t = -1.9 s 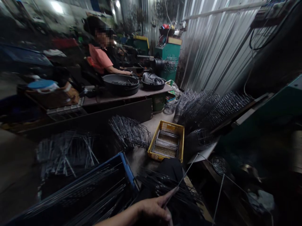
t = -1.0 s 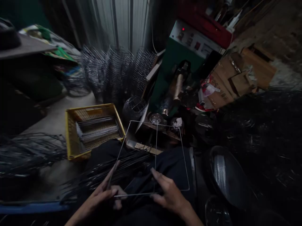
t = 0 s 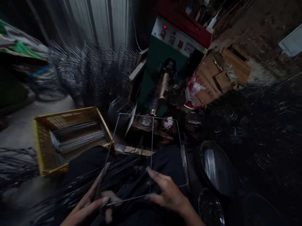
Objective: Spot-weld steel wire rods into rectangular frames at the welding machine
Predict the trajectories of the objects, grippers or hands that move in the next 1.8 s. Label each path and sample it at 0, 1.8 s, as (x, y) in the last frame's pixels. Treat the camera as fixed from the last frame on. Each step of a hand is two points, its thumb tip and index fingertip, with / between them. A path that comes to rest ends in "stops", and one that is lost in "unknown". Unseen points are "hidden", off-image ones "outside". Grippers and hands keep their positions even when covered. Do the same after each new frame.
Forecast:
rectangular wire frame with crossbar: (152, 156) (154, 120)
left hand: (110, 193)/(107, 168) (123, 145)/(126, 124)
right hand: (148, 202)/(147, 168) (155, 141)/(153, 133)

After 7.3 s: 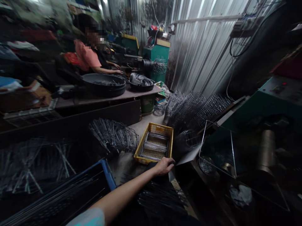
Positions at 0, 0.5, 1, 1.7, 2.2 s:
left hand: (172, 166)/(176, 164) (172, 165)/(176, 164) (174, 164)/(177, 164) (206, 155)/(204, 145) (206, 160)/(201, 147)

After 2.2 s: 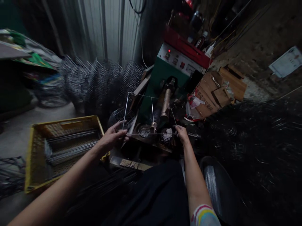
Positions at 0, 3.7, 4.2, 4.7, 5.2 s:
rectangular wire frame with crossbar: (153, 116) hidden hidden (154, 142) (152, 147)
right hand: (175, 125)/(173, 128) (208, 195)/(205, 193) outside outside (200, 190)/(202, 189)

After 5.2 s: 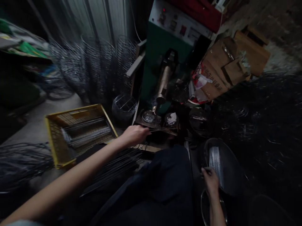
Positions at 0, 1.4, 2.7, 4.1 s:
rectangular wire frame with crossbar: (152, 130) (148, 125) (148, 118) (142, 121)
small metal piece: (208, 170) (157, 127) (156, 117) (155, 116)
left hand: (149, 133)/(145, 135) (133, 134)/(127, 139) (135, 125)/(129, 132) (135, 121)/(128, 127)
right hand: (202, 168)/(203, 167) (153, 126)/(153, 130) (153, 117)/(155, 121) (153, 116)/(154, 119)

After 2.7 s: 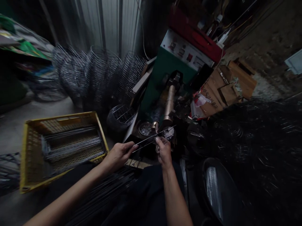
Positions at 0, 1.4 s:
rectangular wire frame with crossbar: (151, 139) (144, 141)
left hand: (137, 147)/(129, 154) (137, 141)/(129, 147)

